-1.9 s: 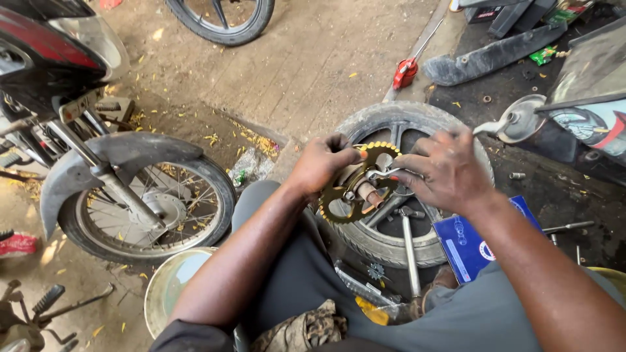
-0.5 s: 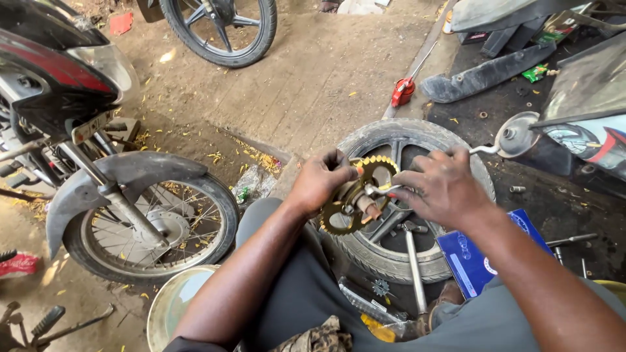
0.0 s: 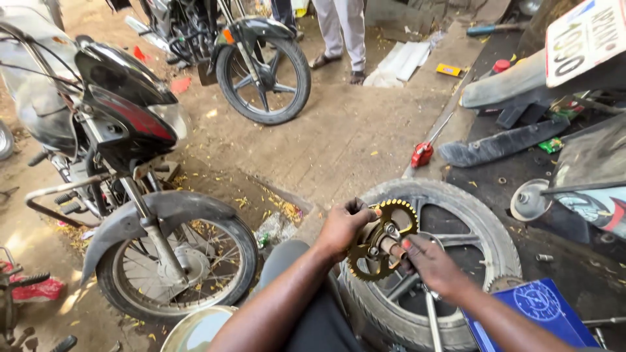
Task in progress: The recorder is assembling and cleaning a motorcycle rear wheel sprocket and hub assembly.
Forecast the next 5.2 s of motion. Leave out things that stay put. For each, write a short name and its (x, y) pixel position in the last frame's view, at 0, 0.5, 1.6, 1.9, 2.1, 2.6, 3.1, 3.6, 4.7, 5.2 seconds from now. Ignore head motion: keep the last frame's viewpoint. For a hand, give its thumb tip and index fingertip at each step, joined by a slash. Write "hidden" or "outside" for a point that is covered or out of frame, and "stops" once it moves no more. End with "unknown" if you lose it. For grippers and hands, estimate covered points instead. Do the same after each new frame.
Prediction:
gold sprocket with hub assembly: (383, 240) (383, 240) (381, 238) (381, 254) (379, 256) (380, 240) (378, 254) (380, 240) (379, 254) (379, 239)
silver ring spanner: (425, 257) (425, 259) (432, 257) (455, 220) (453, 220) (430, 264) (449, 221) (433, 258) (450, 219) (424, 257)
left hand: (376, 213)/(368, 219) (379, 214)/(368, 219) (370, 214)/(362, 220) (380, 228)/(368, 232) (383, 234)/(371, 236) (371, 217)/(362, 221) (379, 231)/(368, 234) (371, 217)/(363, 220) (378, 232)/(367, 233) (369, 214)/(360, 218)
right hand: (403, 247)/(397, 249) (405, 240)/(404, 247) (405, 242)/(407, 246) (411, 261)/(408, 239) (407, 262)/(408, 244) (407, 248)/(406, 254) (404, 257)/(404, 241) (407, 246)/(407, 251) (409, 253)/(406, 235) (401, 244)/(396, 249)

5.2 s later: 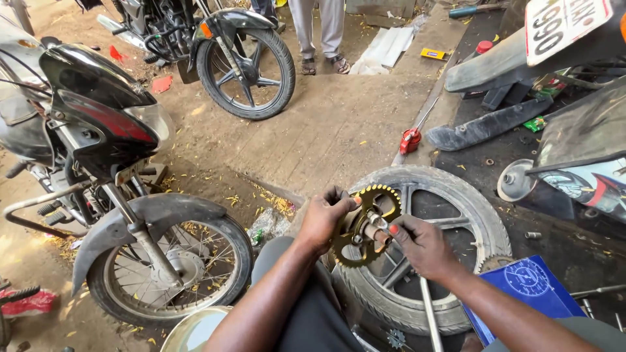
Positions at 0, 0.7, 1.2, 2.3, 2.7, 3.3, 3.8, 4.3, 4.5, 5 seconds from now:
silver ring spanner: (413, 240) (405, 247) (436, 198) (406, 241) (430, 209) (404, 235) (458, 223) (444, 226) (446, 226) (439, 213)
left hand: (356, 201)/(348, 206) (353, 200)/(344, 205) (364, 215)/(359, 215) (355, 204)/(345, 207) (353, 204)/(344, 205) (348, 199)/(340, 199) (329, 191)/(341, 187) (323, 196)/(339, 183) (315, 204)/(333, 187) (335, 189)/(338, 187)
right hand: (390, 228)/(386, 234) (386, 231)/(379, 237) (397, 239)/(393, 221) (384, 230)/(384, 231) (391, 226)/(397, 215) (383, 227)/(381, 232) (441, 203)/(434, 206) (432, 217)/(411, 207) (431, 228)/(409, 208) (411, 206)/(414, 204)

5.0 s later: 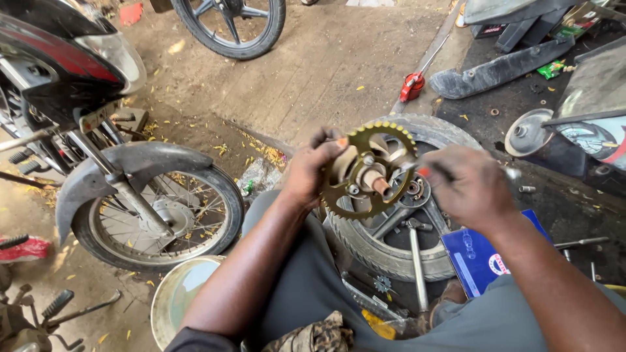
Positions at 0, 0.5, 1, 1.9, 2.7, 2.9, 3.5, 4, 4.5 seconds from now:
gold sprocket with hub assembly: (368, 171) (370, 189) (371, 161) (311, 219) (356, 195) (409, 164) (411, 185) (396, 147) (395, 164)
silver ring spanner: (455, 170) (445, 153) (449, 169) (311, 274) (349, 266) (427, 236) (445, 222) (388, 231) (443, 200)
left hand: (338, 140)/(341, 137) (365, 164)/(358, 157) (350, 142)/(347, 140) (272, 197)/(272, 187) (334, 184)/(336, 169) (383, 151)/(383, 136) (395, 160)/(383, 173) (380, 145)/(369, 157) (378, 147)/(377, 160)
right hand: (424, 162)/(426, 159) (403, 184)/(409, 168) (412, 163)/(412, 157) (346, 246)/(343, 235) (383, 220)/(384, 211) (431, 194)/(428, 182) (415, 213)/(425, 209) (403, 203)/(388, 217) (420, 194)/(430, 186)

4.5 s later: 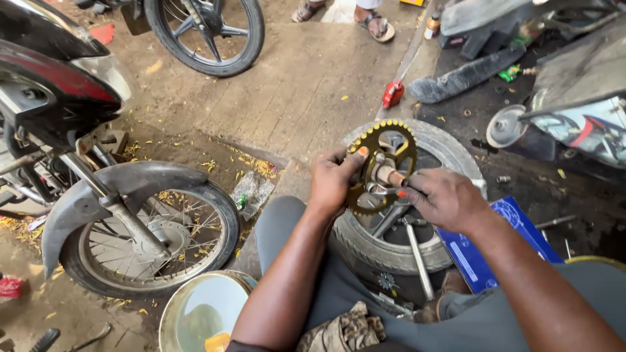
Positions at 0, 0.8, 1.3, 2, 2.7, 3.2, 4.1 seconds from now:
gold sprocket with hub assembly: (379, 168) (381, 175) (381, 161) (341, 154) (342, 152) (352, 142) (393, 168)
silver ring spanner: (430, 191) (415, 205) (379, 240) (398, 252) (377, 219) stops
left hand: (363, 153)/(363, 165) (367, 155)/(365, 169) (368, 153)/(363, 156) (316, 149)/(320, 151) (319, 148)/(323, 150) (333, 140)/(333, 138) (354, 155)/(363, 137)
right hand: (404, 193)/(412, 186) (393, 207)/(404, 215) (387, 220)/(375, 230) (405, 273)/(403, 267) (410, 206)/(420, 205) (393, 186)/(399, 186) (460, 166)/(435, 175)

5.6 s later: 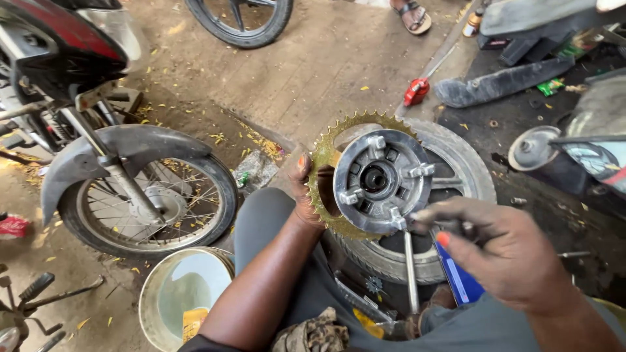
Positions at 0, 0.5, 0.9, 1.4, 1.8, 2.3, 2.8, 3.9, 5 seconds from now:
gold sprocket with hub assembly: (370, 177) (396, 195) (394, 200) (396, 199) (381, 181) (378, 187) (379, 188) (379, 186) (409, 169)
small steel bolts: (419, 217) (416, 222) (419, 228) (423, 220) (437, 202) (424, 209) (409, 211) (417, 198) hidden
left hand: (299, 157)/(353, 147) (341, 169)/(396, 164) (346, 167)/(398, 164) (351, 166)/(398, 164) (326, 152)/(381, 152) (316, 154)/(369, 150) (321, 159)/(378, 153) (324, 161)/(382, 153) (339, 142)/(347, 128)
right hand: (447, 239)/(435, 224) (413, 243)/(415, 223) (410, 241)/(411, 223) (405, 230)/(407, 217) (453, 238)/(433, 213) (435, 236)/(425, 214) (416, 224)/(411, 203) (408, 213)/(419, 200) (455, 160)/(441, 147)

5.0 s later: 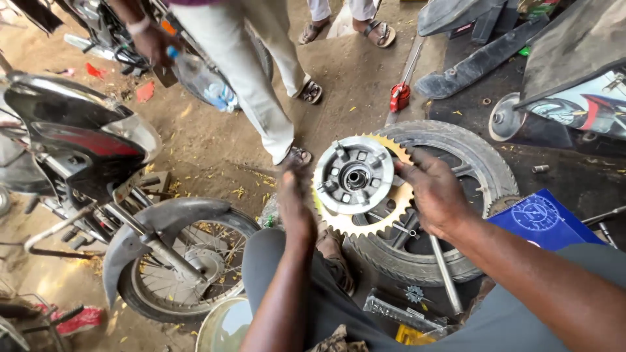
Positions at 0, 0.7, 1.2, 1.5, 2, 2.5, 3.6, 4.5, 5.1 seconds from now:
gold sprocket with hub assembly: (362, 183) (377, 173) (349, 184) (344, 177) (348, 167) (340, 160) (340, 167) (347, 167) (318, 168)
small steel nuts: hidden hidden (422, 191) (422, 191) (425, 204) (381, 157) (297, 201) (306, 201) (462, 183)
left hand: (295, 178)/(303, 164) (376, 208)/(356, 168) (333, 194)/(334, 173) (328, 187)/(326, 169) (327, 177)/(327, 160) (322, 171)/(325, 160) (322, 174)/(331, 166) (326, 171)/(333, 165) (287, 178)/(297, 177)
right hand: (396, 163)/(383, 155) (391, 158)/(394, 157) (413, 147)/(411, 151) (429, 208)/(436, 207) (427, 209)/(437, 210) (411, 153)/(415, 146) (352, 184)/(349, 180) (352, 198)/(350, 182) (467, 179)/(472, 182)

